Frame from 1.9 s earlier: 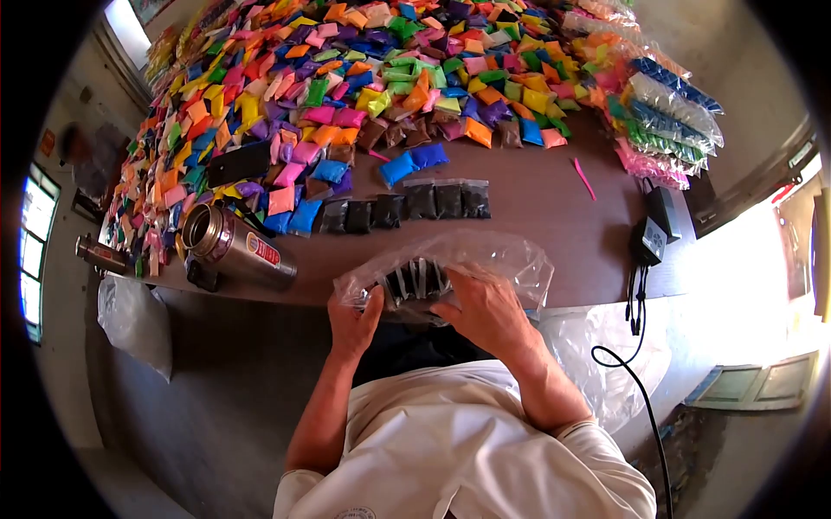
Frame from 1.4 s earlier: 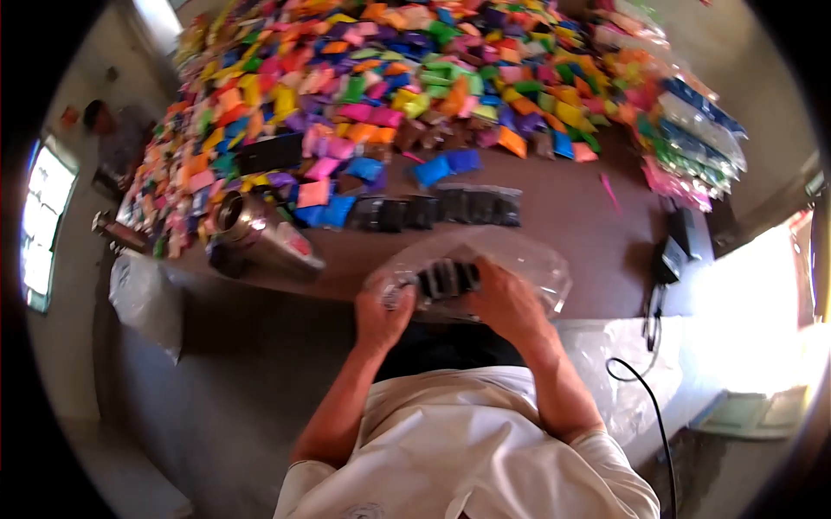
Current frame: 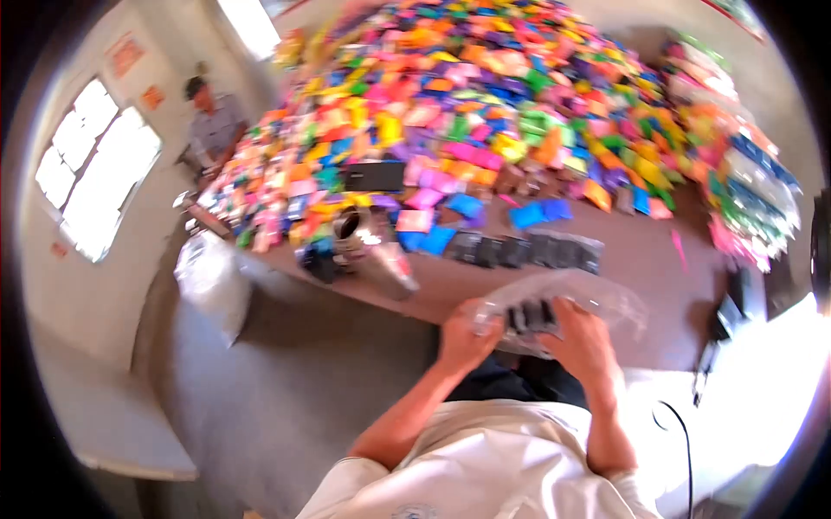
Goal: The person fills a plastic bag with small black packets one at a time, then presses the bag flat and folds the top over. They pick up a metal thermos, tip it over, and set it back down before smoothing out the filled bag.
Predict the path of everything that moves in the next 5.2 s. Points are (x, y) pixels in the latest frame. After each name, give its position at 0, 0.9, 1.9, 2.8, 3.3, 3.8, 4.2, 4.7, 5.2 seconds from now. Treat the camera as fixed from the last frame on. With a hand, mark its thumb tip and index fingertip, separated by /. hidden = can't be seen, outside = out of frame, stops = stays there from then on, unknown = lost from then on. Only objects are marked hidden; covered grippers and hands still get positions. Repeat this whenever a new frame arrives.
small black packet: (587, 257) (587, 257) (587, 257) (587, 257) (587, 257) (604, 251) (570, 248) (586, 249) (639, 242)
small black packet: (564, 252) (564, 252) (564, 252) (564, 252) (564, 252) (564, 252) (564, 252) (581, 258) (629, 248)
right hand: (543, 337)/(554, 306) (546, 326)/(551, 295) (548, 323)/(556, 301) (606, 359)/(612, 341) (600, 236)/(601, 220) (607, 253)/(613, 239) (577, 260)/(571, 233) (590, 253)/(596, 235) (637, 240)/(641, 234)

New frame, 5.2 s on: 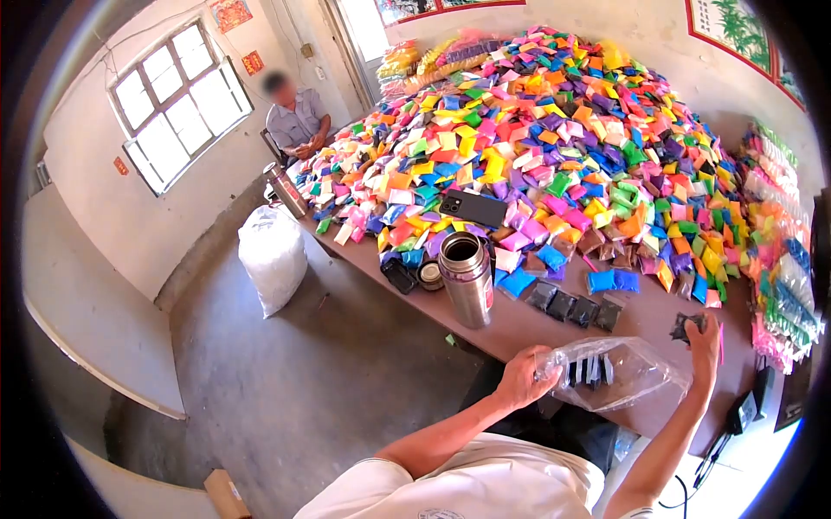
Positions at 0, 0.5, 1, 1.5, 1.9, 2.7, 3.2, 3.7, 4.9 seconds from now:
small black packet: (692, 326) (696, 362) (697, 399) (629, 414) (631, 366) hidden hidden hidden hidden
small black packet: (682, 330) (687, 363) (690, 397) (608, 420) (624, 367) hidden hidden hidden hidden
right hand: (690, 324)/(694, 319) (682, 365)/(689, 361) (700, 401)/(709, 393) (605, 436)/(610, 409) (624, 368)/(642, 351) (620, 373)/(625, 361) (622, 374)/(630, 358) (610, 430)/(602, 427) (610, 319)/(616, 293)

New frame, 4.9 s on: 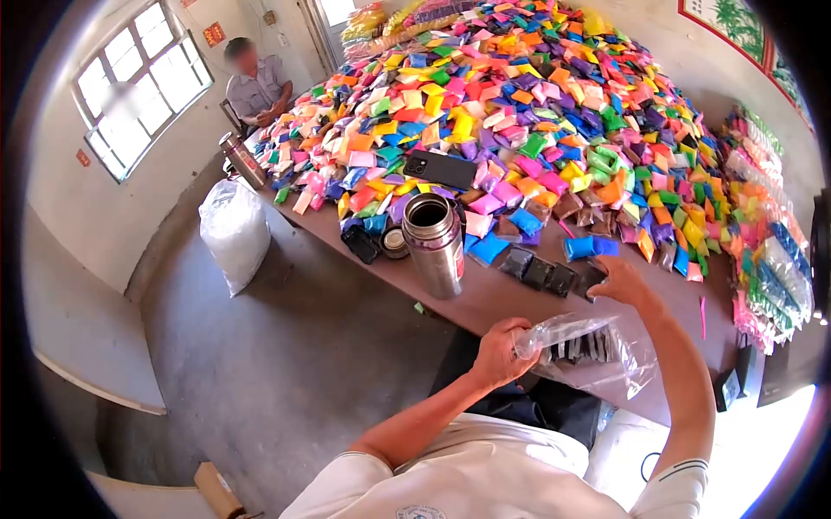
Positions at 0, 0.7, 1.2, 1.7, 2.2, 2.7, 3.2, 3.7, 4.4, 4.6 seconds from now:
clear plastic bag: (591, 350) (591, 338) (585, 336) (586, 340) (589, 339) (588, 339) (589, 341) (595, 343) (577, 340) (572, 346)
small black packet: (591, 279) (572, 271) (570, 276) (636, 248) (659, 417) (636, 340) (624, 338) (624, 339) hidden hidden
small black packet: (561, 280) (561, 280) (561, 280) (632, 254) (650, 415) (630, 339) (618, 338) (615, 340) hidden hidden
right hand: (590, 289)/(596, 262) (568, 282)/(576, 269) (567, 293)/(568, 265) (643, 251)/(647, 245) (642, 436)/(657, 391) (627, 344)/(645, 328) (622, 349)/(632, 333) (706, 269)/(701, 253) (542, 271)/(548, 259) (538, 286)/(543, 267)

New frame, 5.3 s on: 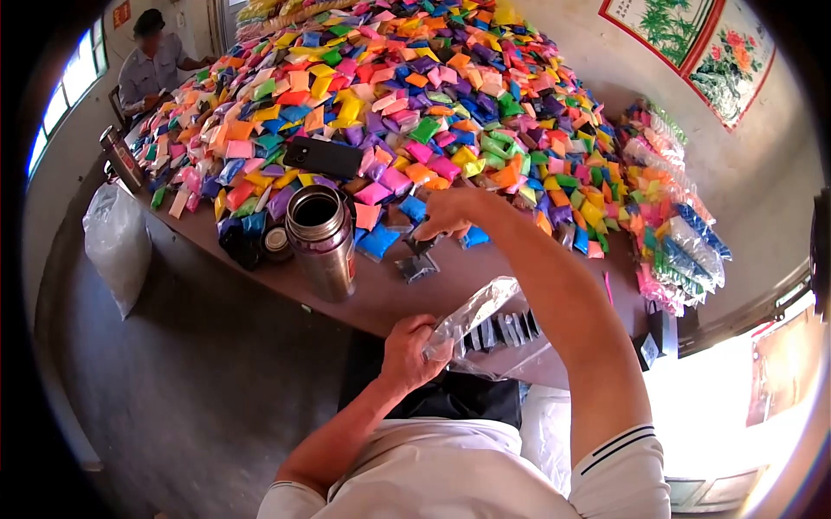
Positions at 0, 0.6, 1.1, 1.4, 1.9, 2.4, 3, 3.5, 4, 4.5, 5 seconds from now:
clear plastic bag: (488, 330) (483, 337) (489, 332) (485, 336) (514, 327) (511, 322) (512, 333) (511, 334) (508, 331) (511, 336) (511, 337)
small black packet: (421, 241) (410, 264) (430, 246) (425, 252) (680, 284) (568, 326) (554, 328) hidden hidden hidden hidden
small black packet: (417, 267) (410, 274) (432, 256) (425, 260) (662, 293) (562, 325) (547, 329) hidden hidden hidden hidden
right hand: (418, 240)/(435, 228) (416, 275)/(417, 256) (431, 252)/(427, 238) (424, 257)/(424, 246) (653, 309)/(667, 236) (554, 329)/(576, 309) (544, 328)/(564, 307) (558, 330)/(562, 320) (551, 328)/(555, 316) (555, 319)/(560, 309) (560, 322)/(564, 318)

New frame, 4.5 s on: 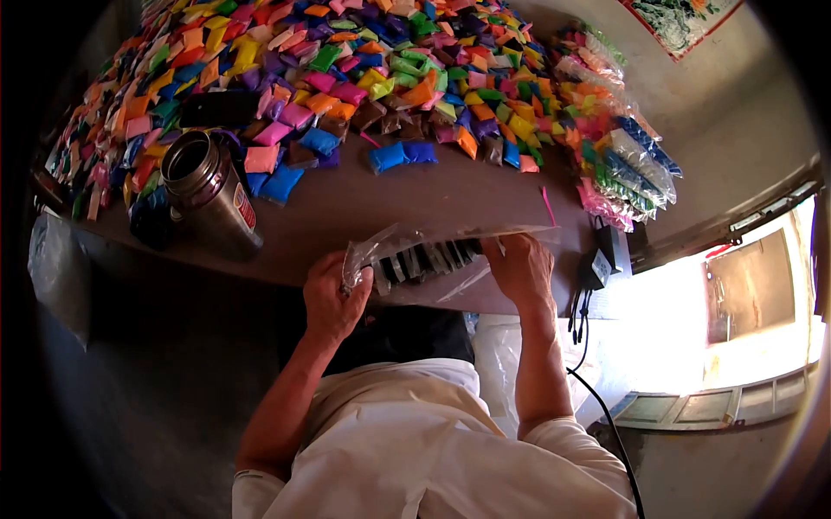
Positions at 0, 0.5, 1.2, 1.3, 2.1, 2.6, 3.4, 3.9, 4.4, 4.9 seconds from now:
right hand: (489, 239)/(493, 228) (495, 242)/(500, 237) (497, 244)/(503, 240) (499, 242)/(505, 241) (488, 245)/(499, 239) (483, 234)/(490, 229) (523, 257)/(522, 247) (491, 247)/(494, 232) (491, 230)/(493, 226) (522, 266)/(510, 240)

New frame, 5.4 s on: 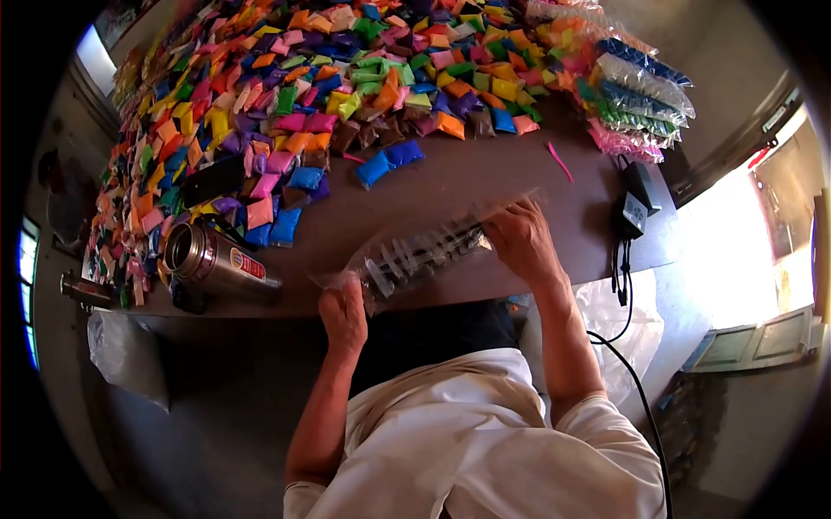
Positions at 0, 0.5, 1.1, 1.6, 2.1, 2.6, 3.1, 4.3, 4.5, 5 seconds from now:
clear plastic bag: (423, 252) (419, 253) (418, 235) (416, 236) (438, 217) (439, 203) (458, 214) (459, 209) (470, 215) (466, 212)
left hand: (353, 276)/(361, 284) (333, 248)/(345, 281) (334, 223)/(343, 249) (312, 227)/(333, 249) (419, 190)/(407, 197) (461, 183)/(439, 206) (509, 208)/(481, 216) (506, 215)/(483, 223) (498, 229)/(479, 225) (488, 234)/(476, 225)
right hand: (492, 223)/(486, 213) (497, 212)/(491, 211) (480, 188)/(475, 175) (465, 192)/(465, 184) (471, 190)/(468, 183) (535, 193)/(531, 182) (516, 198)/(504, 205) (517, 252)/(519, 234) (515, 260)/(519, 248) (526, 242)/(520, 241)

